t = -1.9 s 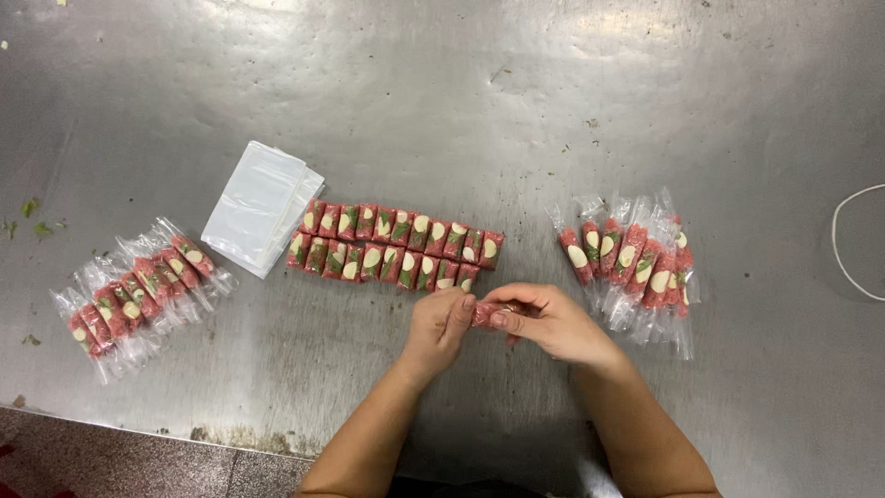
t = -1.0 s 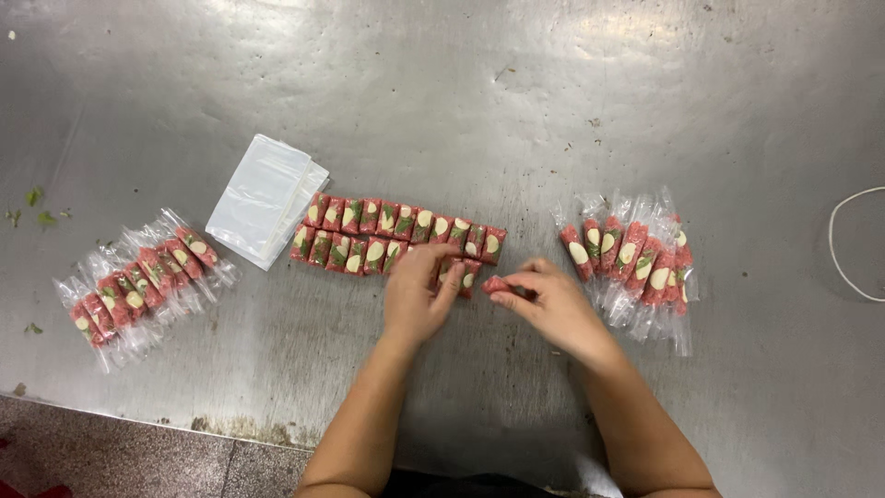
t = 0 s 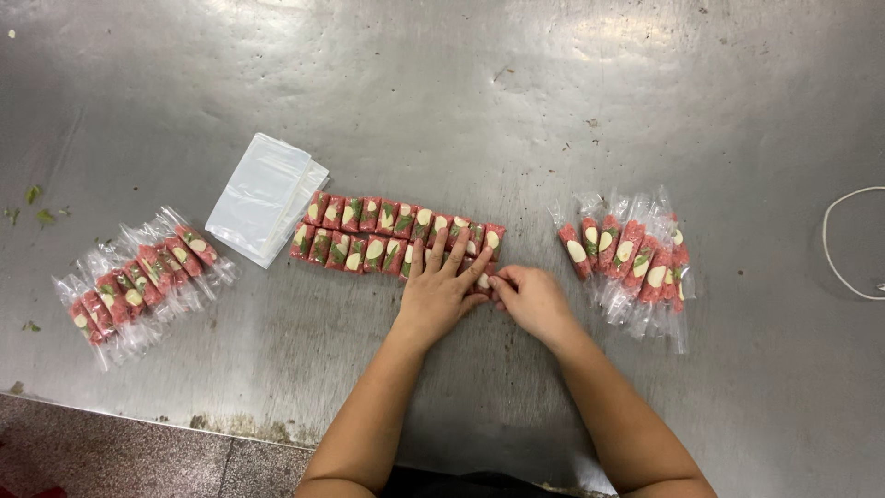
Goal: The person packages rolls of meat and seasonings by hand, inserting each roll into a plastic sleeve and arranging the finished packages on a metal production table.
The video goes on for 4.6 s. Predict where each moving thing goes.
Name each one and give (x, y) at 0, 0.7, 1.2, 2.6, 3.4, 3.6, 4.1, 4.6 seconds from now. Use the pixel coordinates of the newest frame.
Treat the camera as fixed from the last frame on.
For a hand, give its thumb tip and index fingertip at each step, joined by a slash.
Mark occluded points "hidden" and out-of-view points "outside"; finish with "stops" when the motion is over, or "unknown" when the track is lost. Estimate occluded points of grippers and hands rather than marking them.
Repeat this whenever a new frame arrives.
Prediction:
plastic-wrapped meat roll with garlic slice: (574, 249) (563, 257) (521, 280) (521, 303) (526, 300) (522, 295) (515, 303) (507, 308)
left hand: (489, 300)/(491, 246) (509, 296)/(507, 230) (511, 261)/(522, 249) (488, 286)/(486, 302) (502, 283)/(497, 297) (506, 280)/(492, 296) (504, 280)/(494, 303) (501, 274)/(504, 304)
right hand: (490, 280)/(492, 287) (560, 267)/(577, 260) (528, 296)/(546, 259) (552, 287)/(540, 313) (553, 275)/(538, 281) (534, 293)/(521, 281) (518, 315)/(511, 300) (511, 321)/(507, 304)

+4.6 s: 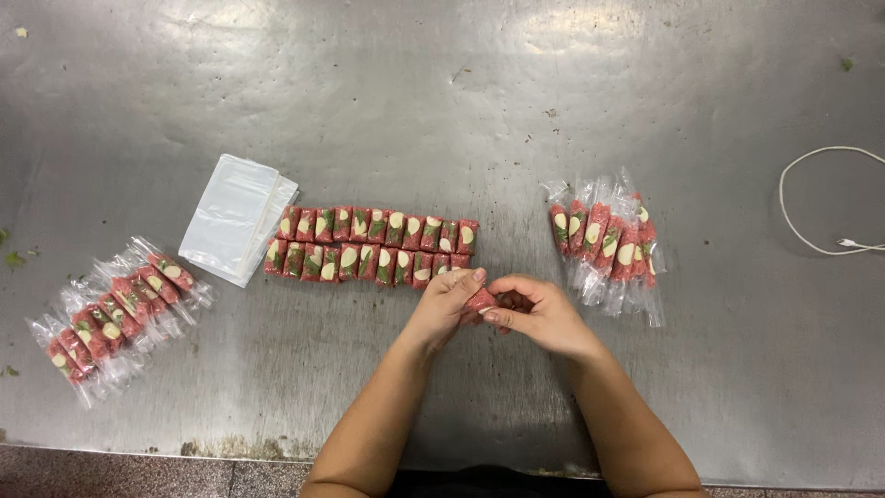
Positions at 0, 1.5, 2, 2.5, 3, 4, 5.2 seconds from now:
plastic-wrapped meat roll with garlic slice: (484, 303) (483, 289) (490, 279) (482, 275) (478, 268) stops
plastic-wrapped meat roll with garlic slice: (593, 232) (593, 232) (593, 232) (593, 232) (593, 232) (555, 238) (472, 274)
left hand: (476, 270)/(482, 299) (488, 296)/(490, 274) (453, 260)/(456, 234) (492, 305)/(475, 238) (484, 289)/(469, 234) (507, 297)/(499, 259) (481, 283)/(482, 266)
right hand: (490, 315)/(485, 299) (492, 301)/(489, 282) (497, 280)/(494, 274) (484, 267)/(493, 264) (502, 271)/(505, 265) (552, 255)/(566, 249) (499, 292)/(495, 275)

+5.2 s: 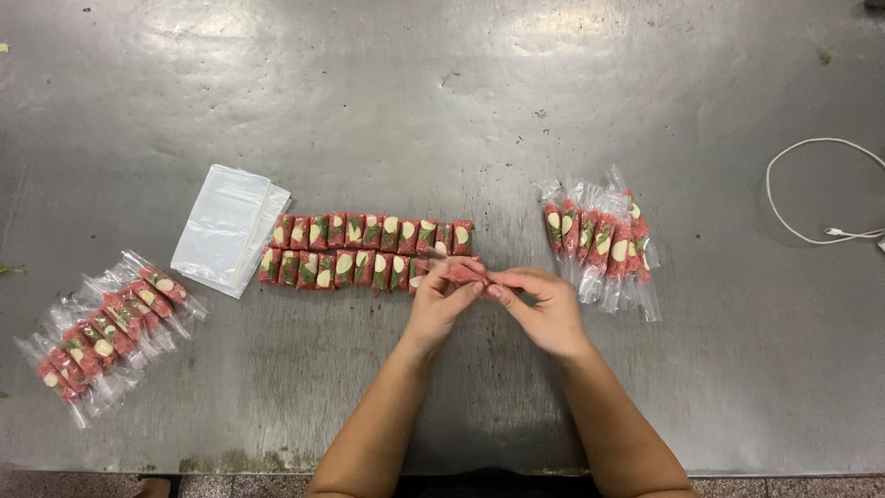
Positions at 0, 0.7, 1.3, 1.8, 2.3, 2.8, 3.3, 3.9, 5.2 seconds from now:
plastic-wrapped meat roll with garlic slice: (467, 275) (462, 278) (478, 300) (481, 284) (489, 292) (494, 293) (491, 297) (493, 297) (480, 297)
left hand: (477, 284)/(477, 267) (460, 276)/(467, 264) (476, 292)/(491, 280) (451, 275)/(483, 281) (448, 286)/(488, 286) (460, 286)/(462, 299) (460, 287)/(461, 304) (467, 291)/(464, 295) (453, 284)/(475, 305)
right hand: (495, 292)/(490, 276) (482, 294)/(485, 271) (499, 306)/(491, 305) (530, 272)/(525, 281) (526, 273)/(519, 301) (526, 272)/(527, 297) (518, 277)/(511, 301) (515, 274)/(508, 287) (501, 294)/(488, 289)

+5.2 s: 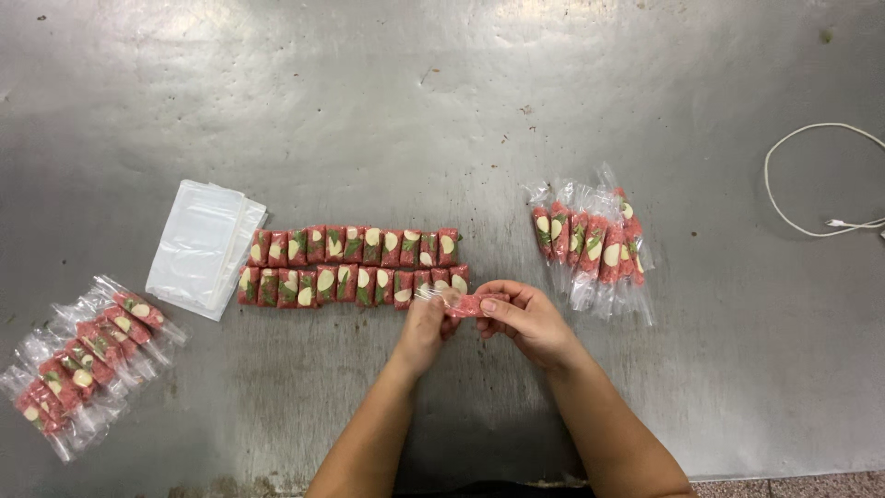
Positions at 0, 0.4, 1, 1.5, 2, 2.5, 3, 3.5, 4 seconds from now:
plastic-wrapped meat roll with garlic slice: (467, 306) (467, 311) (465, 318) (469, 334) (483, 269) (461, 243) stops
plastic-wrapped meat roll with garlic and herbs: (595, 245) (595, 245) (595, 245) (595, 245) (595, 245) (595, 245) (595, 245) (590, 244) (457, 282)
left hand: (440, 293)/(464, 312) (449, 289)/(464, 314) (457, 287)/(452, 325) (469, 314)/(459, 343) (445, 275)/(437, 267) (472, 292)/(458, 245) (475, 291)/(460, 247) (478, 294)/(465, 252) (437, 275)/(447, 262)
right hand: (489, 301)/(476, 296) (478, 312)/(466, 306) (469, 331)/(466, 317) (474, 348)/(472, 311) (484, 276)/(481, 269) (467, 239)/(475, 239) (480, 261)/(486, 246) (565, 249)/(596, 247) (469, 303)/(482, 258)

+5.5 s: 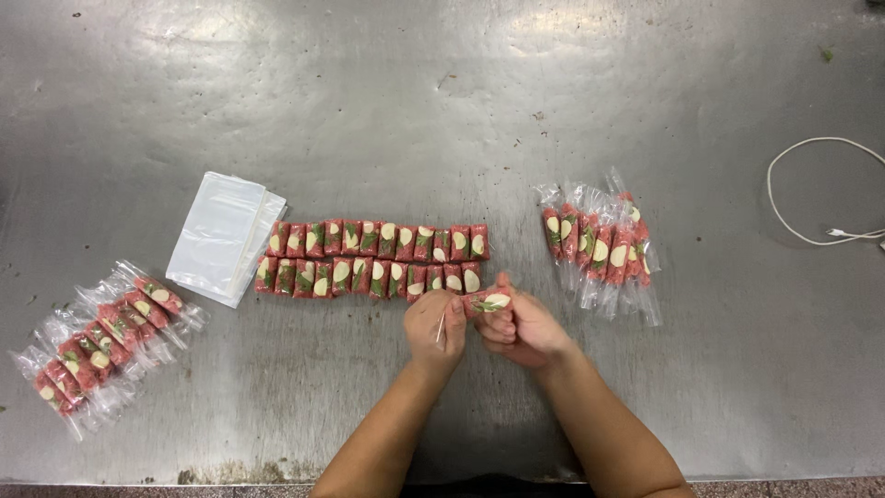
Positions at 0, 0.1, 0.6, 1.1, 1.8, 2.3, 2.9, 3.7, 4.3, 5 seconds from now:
plastic-wrapped meat roll with garlic and herbs: (488, 302) (489, 300) (490, 299) (476, 305) (468, 312) (481, 293) (469, 279) (260, 319) stops
plastic-wrapped meat roll with garlic and herbs: (568, 231) (568, 231) (568, 231) (568, 231) (568, 231) (568, 231) (568, 231) (568, 231) (569, 237) (464, 276)
left hand: (456, 296)/(459, 308) (459, 296)/(462, 306) (476, 300)/(466, 305) (462, 285)/(468, 309) (470, 281)/(477, 312) (454, 271)/(470, 261) (470, 291)/(466, 266) (267, 312)/(262, 299) (323, 304)/(279, 269) (465, 275)/(471, 249)
right hand: (509, 277)/(511, 315) (507, 279)/(501, 311) (501, 302)/(490, 287) (492, 302)/(479, 296) (480, 322)/(478, 295) (482, 310)/(479, 295) (479, 300)/(475, 280) (579, 249)/(591, 243) (559, 253)/(580, 237) (498, 299)/(505, 261)

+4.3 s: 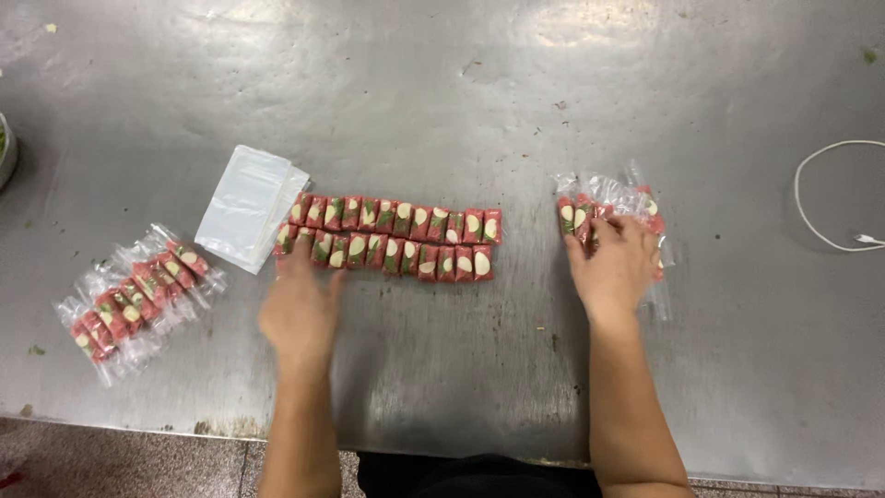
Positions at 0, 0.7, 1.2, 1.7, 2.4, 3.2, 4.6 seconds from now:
plastic-wrapped meat roll with garlic and herbs: (584, 221) (476, 254) (475, 258) (476, 265) (504, 273) (498, 282) (491, 283)
left hand: (339, 277)/(299, 242) (477, 254)/(485, 230) (468, 257)/(477, 242) (459, 255)/(473, 251) (463, 268)/(495, 262) (468, 265)/(465, 285) (474, 263)/(472, 279)
right hand: (573, 238)/(595, 224) (508, 277)/(517, 241) (533, 263)/(523, 253) (516, 296)/(509, 289) (552, 256)/(530, 284) (528, 263)/(529, 291) (505, 280)/(492, 271)

